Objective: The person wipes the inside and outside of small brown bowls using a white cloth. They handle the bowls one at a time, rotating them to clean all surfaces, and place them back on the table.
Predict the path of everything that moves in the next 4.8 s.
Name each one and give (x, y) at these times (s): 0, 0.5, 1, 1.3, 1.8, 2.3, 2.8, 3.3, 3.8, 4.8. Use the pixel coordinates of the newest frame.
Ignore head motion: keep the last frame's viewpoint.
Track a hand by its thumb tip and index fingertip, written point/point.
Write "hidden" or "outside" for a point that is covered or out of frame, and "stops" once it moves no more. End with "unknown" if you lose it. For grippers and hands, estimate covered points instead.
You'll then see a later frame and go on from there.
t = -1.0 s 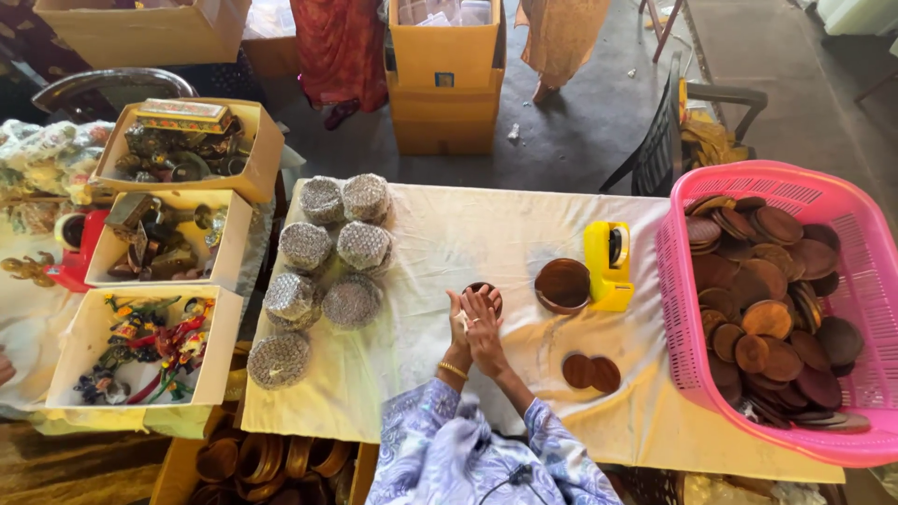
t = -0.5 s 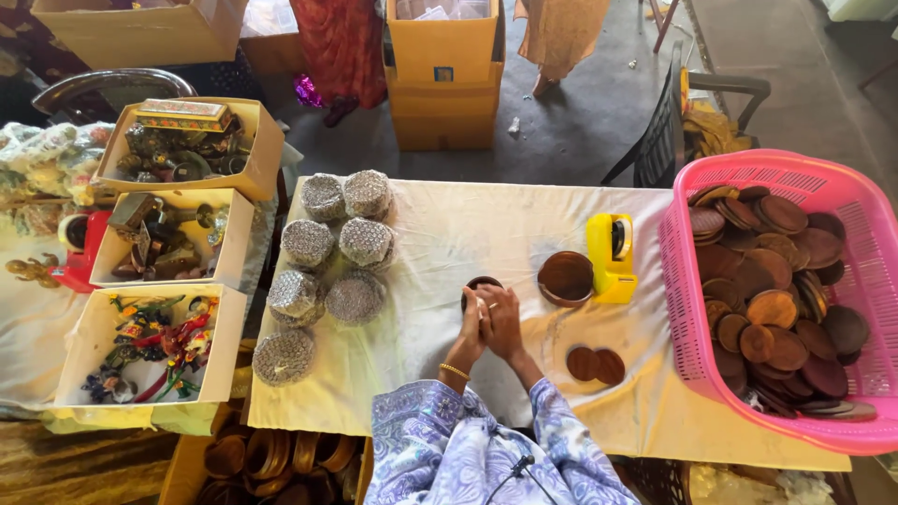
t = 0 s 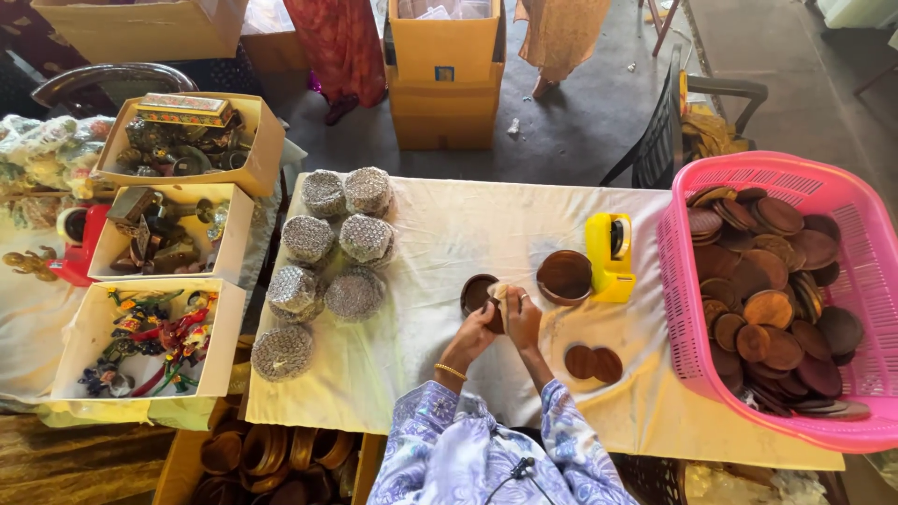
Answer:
white cloth: (500, 292) (493, 315) (496, 300) (489, 309) (498, 319) (488, 297) (485, 297) (485, 298) (483, 306) (469, 311)
small shallow brown wooden bowl: (494, 317) (496, 335) (490, 322) (492, 328) (501, 334) (494, 326) (487, 320) (488, 322) (466, 310) (478, 327)
left hand: (495, 303)/(509, 302) (495, 315)/(499, 303) (480, 302)/(495, 297) (490, 311)/(497, 308) (500, 326)/(508, 323) (480, 307)/(493, 296) (484, 302)/(494, 309) (485, 305)/(493, 311) (445, 294)/(478, 285) (472, 300)/(489, 287)
right hand: (511, 288)/(507, 286) (504, 300)/(492, 300) (500, 304)/(499, 286) (500, 298)/(484, 303) (516, 297)/(496, 306) (495, 309)/(492, 288) (497, 303)/(490, 291) (500, 302)/(495, 292) (489, 309)/(490, 295) (480, 322)/(470, 310)

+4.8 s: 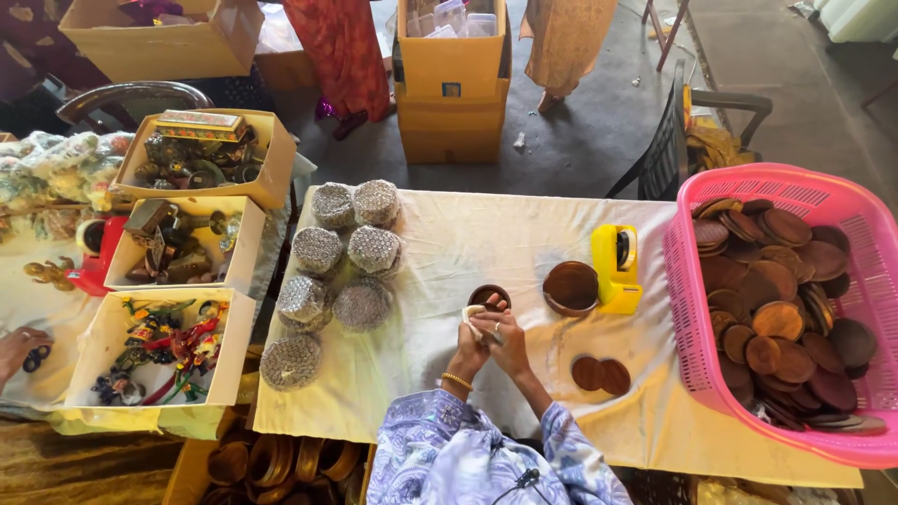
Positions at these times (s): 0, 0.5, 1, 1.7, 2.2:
white cloth: (474, 317) (488, 305) (487, 315) stops
left hand: (476, 307)/(493, 294) (467, 302)/(491, 299) (455, 299)/(484, 317) (468, 301)/(488, 326) (458, 305)/(479, 308)
right hand: (485, 328)/(474, 316) (491, 315)/(486, 302) (486, 319)/(486, 309) (489, 320)/(487, 309) (485, 327)/(483, 319)

